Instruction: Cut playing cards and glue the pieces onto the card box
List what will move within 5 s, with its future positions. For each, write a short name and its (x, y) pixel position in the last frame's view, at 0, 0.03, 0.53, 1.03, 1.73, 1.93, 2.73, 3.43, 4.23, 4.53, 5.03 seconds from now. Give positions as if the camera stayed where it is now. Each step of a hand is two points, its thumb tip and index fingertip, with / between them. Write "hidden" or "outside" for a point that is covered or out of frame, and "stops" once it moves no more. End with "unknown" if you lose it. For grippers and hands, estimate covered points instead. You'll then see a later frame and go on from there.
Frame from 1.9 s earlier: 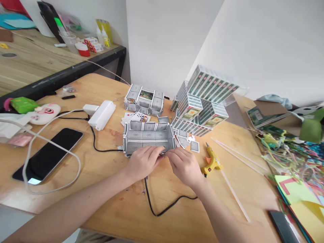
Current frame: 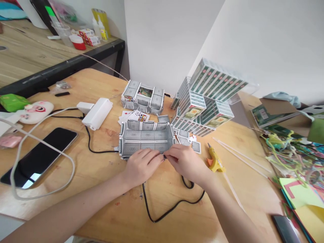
grey cut playing card piece: (164, 156) (165, 156) (167, 156) (170, 156) (171, 154) (170, 153) (172, 154) (172, 153) (172, 153) (173, 154) (178, 148)
left hand: (160, 160)/(161, 159) (160, 160)/(162, 159) (160, 160)/(163, 161) (163, 160)/(165, 159) (164, 160)/(166, 158) (167, 159)/(170, 157) stops
right hand: (170, 155)/(165, 160) (170, 154)/(165, 160) (175, 154)/(173, 159) (175, 152)/(171, 157) (177, 151)/(171, 156) (177, 151)/(171, 157) (178, 152)/(171, 157) (177, 152)/(171, 155) (178, 152)/(173, 153) (180, 153)/(175, 154) (184, 150)/(181, 151)

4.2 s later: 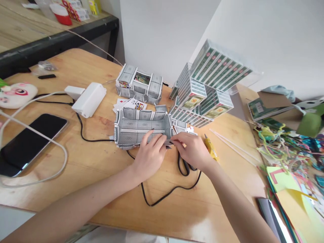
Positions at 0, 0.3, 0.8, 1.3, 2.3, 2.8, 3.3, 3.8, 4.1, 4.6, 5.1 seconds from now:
grey cut playing card piece: (169, 142) (170, 143) (175, 138) (170, 143) (167, 143) (167, 144) (166, 144) (164, 144) stops
left hand: (165, 148)/(166, 149) (165, 149)/(167, 149) (165, 149)/(166, 148) (164, 149)/(165, 148) (159, 148)/(161, 149) (159, 148)/(160, 149) (158, 149)/(160, 149) (158, 148)/(158, 149) (158, 148)/(160, 149) (156, 144)/(159, 145) (155, 143)/(159, 144)
right hand: (175, 142)/(170, 142) (177, 142)/(172, 144) (181, 139)/(179, 140) (179, 143)/(175, 144) (179, 144)/(172, 145) (183, 146)/(172, 148) (179, 145)/(171, 148) (173, 143)/(163, 144) (172, 144)/(162, 145) (173, 144)/(163, 144) (174, 145)/(165, 144)

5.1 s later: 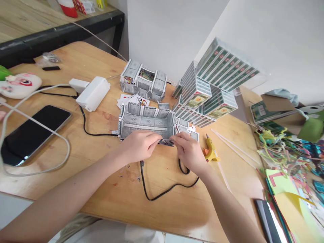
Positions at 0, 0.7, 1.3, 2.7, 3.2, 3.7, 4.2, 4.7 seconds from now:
left hand: (158, 140)/(161, 141) (157, 140)/(160, 141) (158, 140)/(160, 141) (161, 145)/(153, 144) stops
right hand: (177, 142)/(168, 141) (179, 142)/(170, 141) (177, 142)/(168, 142) (171, 144)/(167, 149) (175, 140)/(166, 143) (173, 141)/(165, 146) (169, 142)/(165, 149) (171, 142)/(162, 145)

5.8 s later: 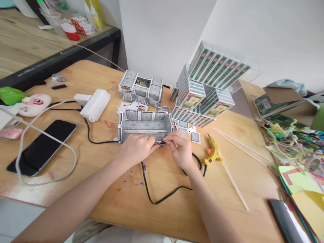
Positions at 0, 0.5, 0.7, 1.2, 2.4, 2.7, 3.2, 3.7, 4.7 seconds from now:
open box made of grey playing cards: (145, 127) (145, 127) (145, 127) (146, 121) (175, 127) (172, 128) (176, 123) (168, 133) (169, 132)
left hand: (158, 145)/(149, 145) (159, 145)/(150, 145) (159, 145)/(150, 145) (158, 134)/(147, 139) (169, 103)/(169, 119) (176, 109)/(173, 120) (162, 113)/(152, 127) (168, 101)/(163, 127) (168, 116)/(158, 126)
right hand: (167, 140)/(162, 142) (168, 140)/(162, 144) (167, 140)/(161, 145) (195, 133)/(195, 123) (186, 123)/(202, 105) (182, 123)/(195, 105) (175, 126)/(199, 112) (186, 118)/(192, 109) (177, 118)/(186, 107)

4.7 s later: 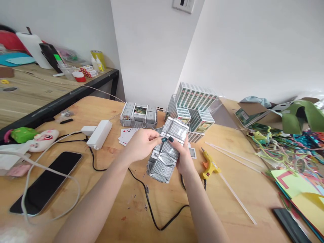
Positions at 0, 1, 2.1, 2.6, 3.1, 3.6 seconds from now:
open box made of grey playing cards: (167, 151) (164, 149) (163, 144) (149, 151) (141, 156) (143, 152)
left hand: (165, 139)/(158, 147) (163, 153)/(157, 160) (158, 146)/(151, 152) (156, 150)/(149, 155) (154, 153)/(147, 155) (156, 148)/(157, 142)
right hand: (172, 139)/(178, 129) (173, 137)/(174, 133) (180, 134)/(168, 131) (167, 151)/(165, 140) (160, 157)/(159, 149) (161, 154)/(163, 141)

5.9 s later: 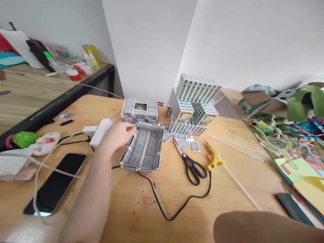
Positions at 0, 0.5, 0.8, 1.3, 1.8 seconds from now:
small grey cut playing card piece: (182, 136) (182, 138) (178, 137) (181, 139) (178, 145)
left hand: (136, 130)/(136, 132) (143, 153)/(155, 158) unknown

